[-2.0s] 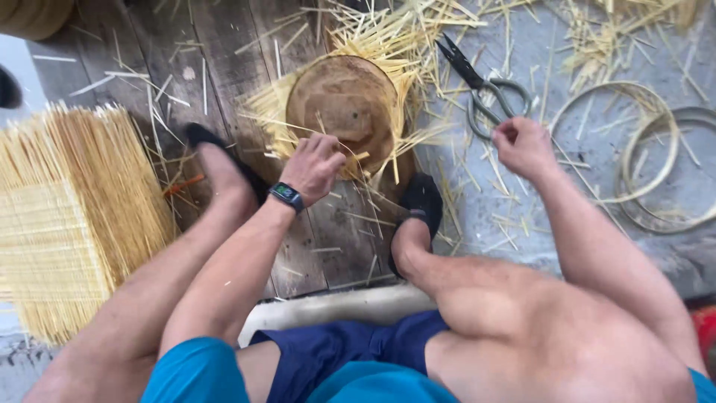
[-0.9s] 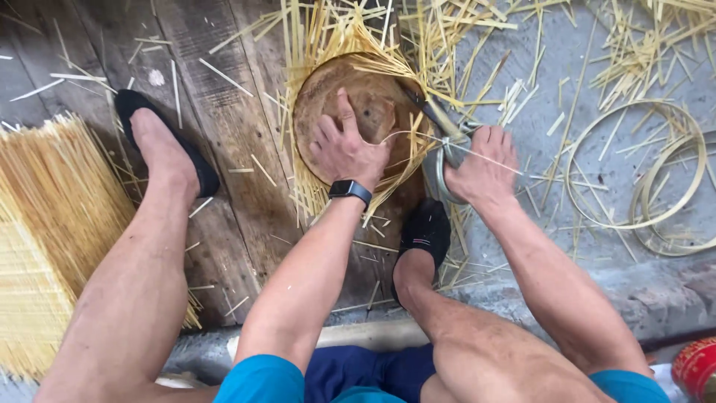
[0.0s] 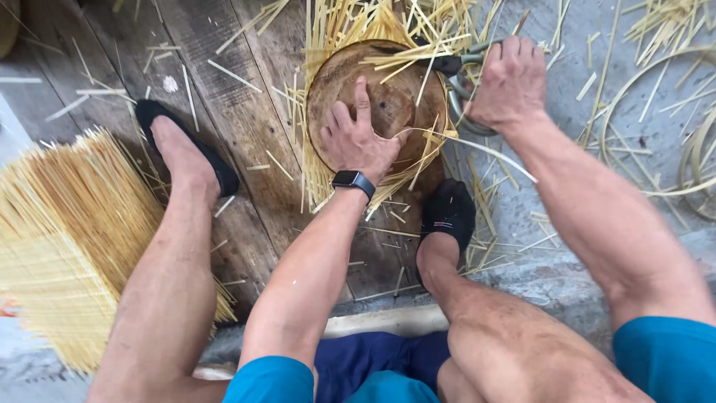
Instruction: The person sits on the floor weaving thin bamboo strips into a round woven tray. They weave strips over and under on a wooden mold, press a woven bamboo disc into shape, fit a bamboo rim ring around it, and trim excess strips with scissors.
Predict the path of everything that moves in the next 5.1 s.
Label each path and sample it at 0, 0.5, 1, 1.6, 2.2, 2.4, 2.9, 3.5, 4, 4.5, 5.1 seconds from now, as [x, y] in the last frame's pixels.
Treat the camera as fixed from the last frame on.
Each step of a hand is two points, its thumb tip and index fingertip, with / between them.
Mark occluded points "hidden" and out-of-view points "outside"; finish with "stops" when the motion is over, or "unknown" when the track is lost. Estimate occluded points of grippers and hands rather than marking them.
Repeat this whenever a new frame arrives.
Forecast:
large scissors with grey-green handles: [456, 66] [455, 69] [465, 71] [462, 77] [443, 68] [455, 79] [457, 87] [449, 80] [451, 77] [449, 83] [423, 70]
round wooden mold: [376, 110] [372, 118] [372, 121] [377, 131] [373, 128] [375, 130] [374, 139] [373, 140] [371, 140] [367, 134] [367, 134]
round woven bamboo tray: [376, 110] [372, 118] [372, 121] [377, 131] [373, 128] [375, 130] [374, 139] [373, 140] [371, 140] [367, 134] [367, 134]
left hand: [408, 137]/[360, 76] [400, 156]/[372, 82] [413, 149]/[389, 107] [401, 176]/[402, 130] [401, 141]/[336, 96] [397, 154]/[352, 90] [393, 170]/[376, 91] [385, 177]/[391, 99] [377, 170]/[364, 93] [406, 146]/[344, 96] [399, 170]/[376, 105]
right hand: [472, 79]/[507, 69] [491, 74]/[508, 69] [499, 77]/[509, 74] [486, 91]/[511, 83] [458, 81]/[485, 77] [487, 90]/[503, 78] [491, 90]/[512, 91] [460, 88]/[486, 77] [473, 87]/[490, 64] [468, 89]/[491, 77] [438, 82]/[470, 65]

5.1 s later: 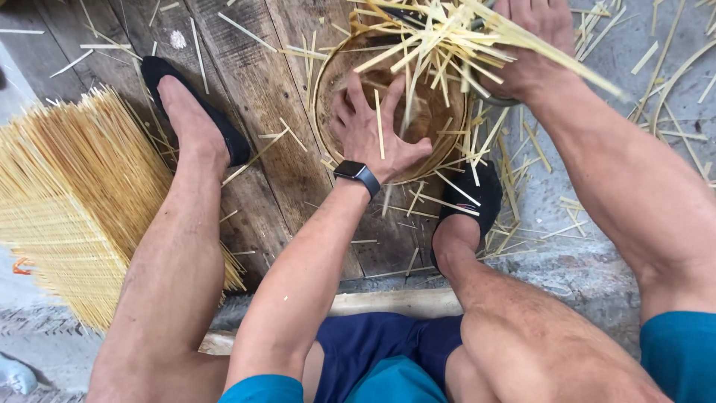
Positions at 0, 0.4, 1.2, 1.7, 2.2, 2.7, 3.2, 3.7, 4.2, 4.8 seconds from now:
large scissors with grey-green handles: [461, 34] [456, 43] [488, 55] [483, 46] [587, 175] [636, 9] [613, 27] stops
round wooden mold: [389, 106] [390, 110] [386, 114] [386, 116] [391, 123] [384, 125] [407, 121] [406, 117] [415, 95] [413, 86]
round woven bamboo tray: [389, 106] [390, 110] [386, 114] [386, 116] [391, 123] [384, 125] [407, 121] [406, 117] [415, 95] [413, 86]
left hand: [423, 147]/[403, 75] [413, 164]/[412, 104] [405, 175]/[405, 147] [405, 169]/[405, 155] unknown
right hand: [474, 49]/[513, 29] [514, 36]/[527, 32] [515, 65]/[534, 51] [528, 62]/[540, 64] [588, 197]/[610, 188] [592, 27]/[642, 16] [478, 107]/[484, 110] [470, 128]/[473, 129] [483, 128]/[477, 125] [460, 141]/[457, 141]

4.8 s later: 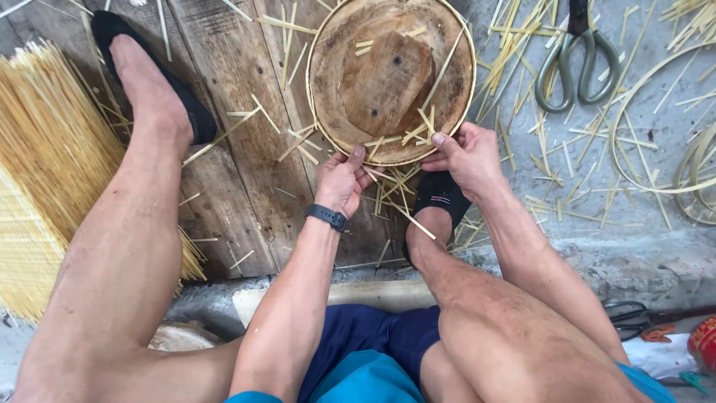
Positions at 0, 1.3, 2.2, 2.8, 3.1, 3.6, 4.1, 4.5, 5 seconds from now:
round wooden mold: [390, 78] [480, 137] [371, 81] stops
round woven bamboo tray: [390, 78] [324, 67] [356, 50] [356, 53] [351, 58] [344, 53] outside outside outside
left hand: [360, 146]/[365, 146] [235, 49]/[251, 48] [302, 134]/[305, 133] [256, 58]/[271, 57] [255, 69]/[266, 66] [278, 128]/[226, 86] [296, 64]/[325, 51] outside outside
right hand: [434, 134]/[431, 135] [536, 147]/[483, 106] [418, 166]/[414, 154] [440, 95]/[447, 69] [436, 92]/[441, 63] [456, 125]/[460, 106] [426, 150]/[424, 137] [422, 150]/[418, 137] [423, 155]/[420, 142]

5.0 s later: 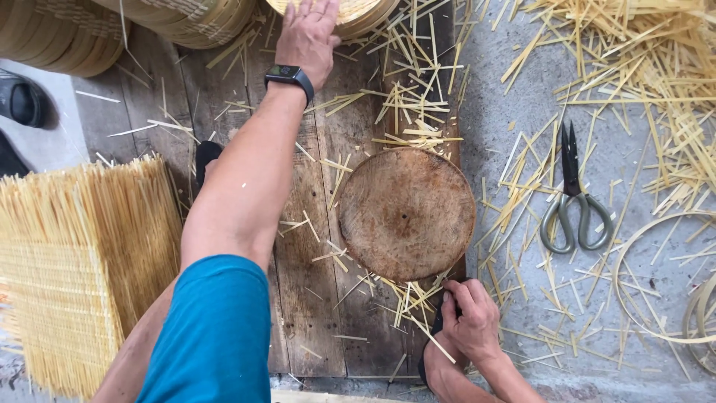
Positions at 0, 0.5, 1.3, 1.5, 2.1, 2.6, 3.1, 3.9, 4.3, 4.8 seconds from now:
round woven bamboo tray: [333, 6] [277, 83] [277, 83] [277, 83] hidden hidden hidden hidden hidden hidden
square woven bamboo mat: [50, 285] [50, 285] [65, 324] [66, 323] [357, 241] [412, 233] [410, 235] [416, 217] [407, 206] [422, 231]
bamboo rim ring: [675, 276] [675, 276] [675, 276] [675, 276] [675, 276] [675, 276] [675, 276] [675, 276] [708, 306] [701, 270]
left hand: [326, 34]/outside [148, 297]/[77, 274] [144, 322]/[114, 307] [129, 321]/[110, 303] [325, 337]/[355, 313] [372, 262]/[341, 224] [374, 265]/[341, 228] [390, 280]/[420, 248] [402, 293]/[420, 242] [465, 239]/[454, 192]
right hand: [449, 295]/[447, 284] [450, 266]/[461, 253] [430, 293]/[433, 295] [430, 291]/[432, 292] [543, 294]/[489, 265] [529, 260]/[533, 251] [445, 274]/[482, 247] [463, 270]/[492, 246] [628, 324]/[640, 325] outside

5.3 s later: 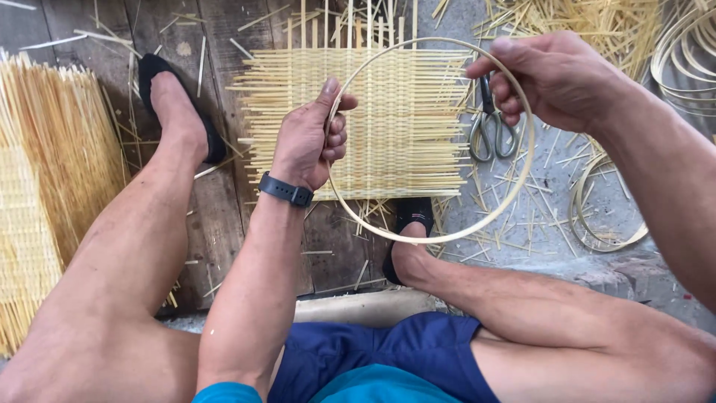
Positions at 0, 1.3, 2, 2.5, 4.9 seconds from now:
square woven bamboo mat: [358, 121] [358, 121] [358, 121] [358, 121] [370, 88]
bamboo rim ring: [430, 140] [358, 93] [347, 118] [350, 120] [362, 91]
left hand: [327, 81]/[346, 105] [256, 100]/[274, 128] [279, 124]/[276, 111] [284, 115]/[283, 106] [349, 32]/[339, 44]
right hand: [501, 44]/[481, 71] [477, 65]/[444, 98] [412, 115]/[408, 88] [412, 117]/[414, 109] [323, 185]/[323, 131]

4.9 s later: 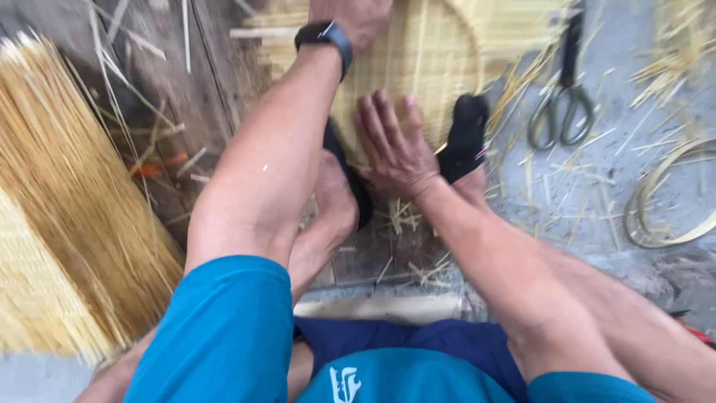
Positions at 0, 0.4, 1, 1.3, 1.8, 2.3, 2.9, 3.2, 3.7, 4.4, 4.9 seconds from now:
large scissors with grey-green handles: [566, 87] [566, 87] [566, 87] [566, 87] [566, 87] [566, 87] [566, 87] [566, 87] [566, 87] [513, 93] [502, 139]
square woven bamboo mat: [414, 62] [412, 61] [392, 67] [374, 67] [378, 67] [391, 64] [387, 43] [400, 38] outside [387, 85] [379, 82]
bamboo rim ring: [408, 73] [407, 63] [391, 66] [372, 70] [376, 69] [390, 64] [386, 49] [398, 42] outside [381, 87] [373, 85]
left hand: outside outside outside outside outside outside outside/[319, 9] outside/[322, 9] outside [396, 123]/[381, 39] [390, 122]/[385, 42]
right hand: [350, 175]/[353, 115] [355, 154]/[356, 102] outside/[420, 0] outside outside outside [355, 121]/[352, 39] [344, 137]/[339, 83] [683, 68]/[690, 54] [510, 140]/[535, 116] [484, 161]/[489, 166]

